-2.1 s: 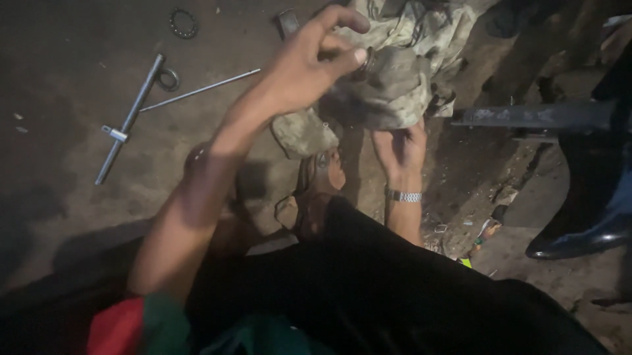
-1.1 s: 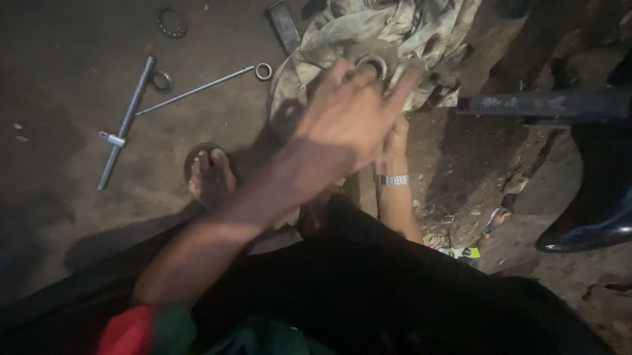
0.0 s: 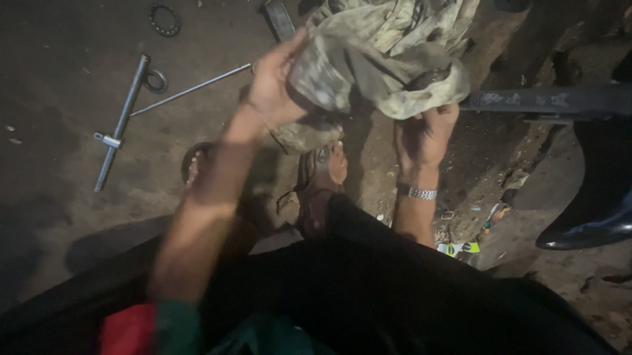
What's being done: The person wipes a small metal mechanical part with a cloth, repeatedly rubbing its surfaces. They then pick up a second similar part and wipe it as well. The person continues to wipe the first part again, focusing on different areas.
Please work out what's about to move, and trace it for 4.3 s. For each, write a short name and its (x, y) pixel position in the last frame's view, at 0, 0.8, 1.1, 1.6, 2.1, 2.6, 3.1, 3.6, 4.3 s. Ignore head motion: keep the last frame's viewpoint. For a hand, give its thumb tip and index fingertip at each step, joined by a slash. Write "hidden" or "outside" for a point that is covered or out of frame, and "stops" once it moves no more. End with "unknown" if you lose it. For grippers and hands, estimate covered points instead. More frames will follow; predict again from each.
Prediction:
dirty beige cloth: (380, 54) (376, 46) (380, 42) (381, 45) (382, 47) (388, 45) (409, 49) (403, 54) (401, 55)
shiny steel bearing ring: (429, 79) hidden hidden hidden hidden hidden hidden hidden (423, 47)
left hand: (298, 36)/(328, 47) (382, 96)/(391, 79) (374, 81)/(365, 59) (389, 75)/(390, 70) (398, 67)/(389, 76) (404, 70)/(400, 73) (392, 62)/(369, 32) (385, 80)/(356, 9) (384, 62)/(388, 52)
right hand: (425, 96)/(431, 76) (406, 88)/(425, 71) (409, 85)/(429, 75) (418, 78)/(427, 69) (425, 79)/(438, 70) (436, 73)/(450, 66) (453, 71)/(466, 63) (441, 72)/(446, 69) (393, 79)/(405, 71)

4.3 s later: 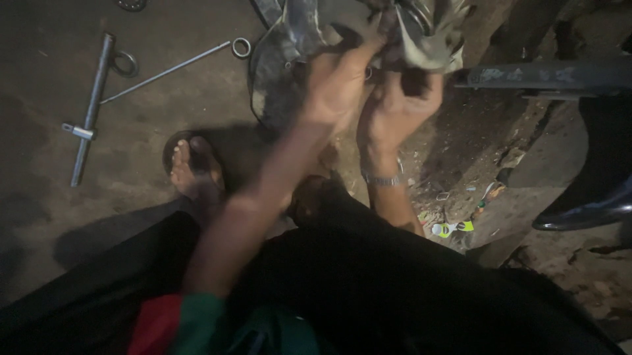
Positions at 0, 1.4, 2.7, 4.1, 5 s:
dirty beige cloth: (395, 28) (357, 21) (368, 40) (385, 28) (372, 32)
shiny steel bearing ring: (420, 18) (452, 17) (439, 32) (466, 31) (430, 15)
left hand: (376, 36)/(381, 24) (384, 47)/(394, 22) (377, 50)/(382, 34) (345, 20)/(351, 2) (384, 35)/(384, 17)
right hand: (387, 56)/(400, 46) (456, 30)/(465, 29) (449, 37)/(456, 20) (470, 43)/(475, 34) (433, 28)/(435, 12)

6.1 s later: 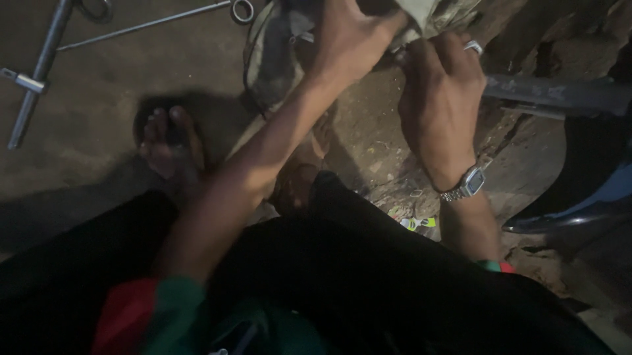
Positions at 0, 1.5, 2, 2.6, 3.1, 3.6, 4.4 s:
dirty beige cloth: (395, 14) (296, 35) (291, 36) (389, 17) (383, 19) (369, 21) (377, 27)
shiny steel bearing ring: hidden (424, 15) (424, 13) (478, 31) (462, 24) (424, 29) (417, 36)
left hand: (402, 16)/(384, 6) (380, 10)/outside (366, 6)/outside (357, 23)/outside (387, 53)/(402, 35) (383, 48)/(393, 44) (383, 39)/(391, 56)
right hand: (426, 60)/(418, 52) (413, 33)/outside (415, 32)/outside (471, 60)/outside (443, 46)/(489, 10) (414, 45)/(454, 11) (400, 53)/(438, 11)

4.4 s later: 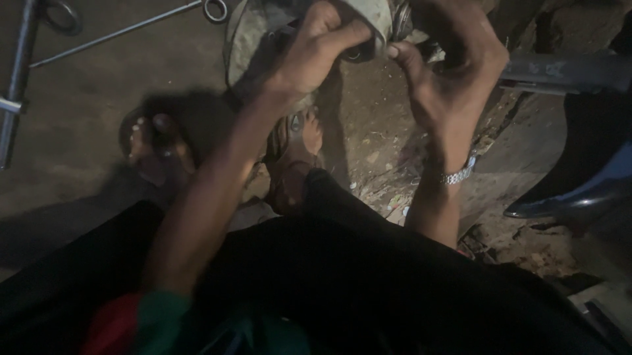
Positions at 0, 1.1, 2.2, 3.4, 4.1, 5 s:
dirty beige cloth: (360, 14) (274, 36) (281, 33) (273, 40) (266, 42) hidden
shiny steel bearing ring: (401, 22) (414, 12) (425, 31) (398, 34) (400, 34) (402, 21)
left hand: (368, 26)/(378, 44) (368, 9)/outside (381, 46)/(336, 2) (372, 19)/(378, 24) (341, 7)/(346, 16) unknown
right hand: (385, 42)/outside (403, 31)/outside (405, 42)/(447, 11) (377, 49)/(413, 15) (387, 46)/(434, 2) (389, 39)/outside

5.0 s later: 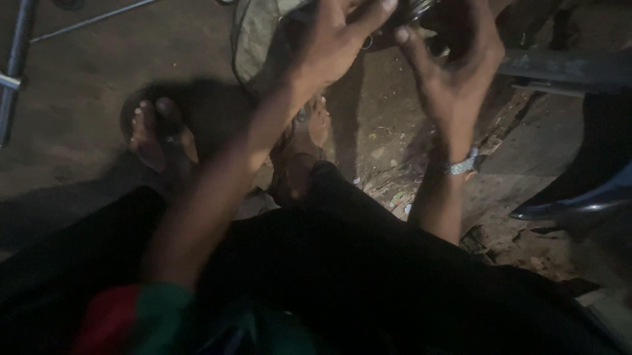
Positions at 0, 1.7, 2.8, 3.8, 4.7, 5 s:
dirty beige cloth: hidden (268, 31) (281, 33) (392, 26) (388, 23) (395, 24)
shiny steel bearing ring: (419, 10) (412, 22) (435, 19) (464, 25) (464, 24) (469, 32)
right hand: (404, 28)/outside (400, 36)/outside (426, 33)/(480, 0) (458, 43)/(507, 11) (462, 39)/(495, 14) (467, 46)/(499, 22)

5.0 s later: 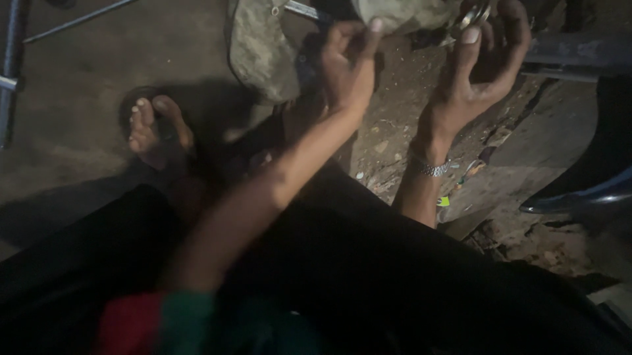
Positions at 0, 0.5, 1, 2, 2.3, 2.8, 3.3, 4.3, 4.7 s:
dirty beige cloth: (395, 12) (379, 16) (364, 6) (272, 32) stops
shiny steel bearing ring: (473, 17) (490, 8) (391, 31) (397, 29) (389, 32) (420, 11) (412, 9) (421, 20) (400, 17)
left hand: (381, 10)/(370, 15) (351, 22)/(342, 24) (360, 33)/(360, 29) (374, 32)/(372, 11) (365, 20)/outside (373, 23)/(380, 7) (378, 38)/(372, 14) unknown
right hand: (470, 32)/(505, 5) (489, 33)/outside (383, 51)/(406, 11) (378, 43)/(404, 6) (396, 34)/(403, 15) (432, 20)/(438, 5) (418, 22)/outside (427, 23)/(447, 2) (395, 24)/(409, 1)

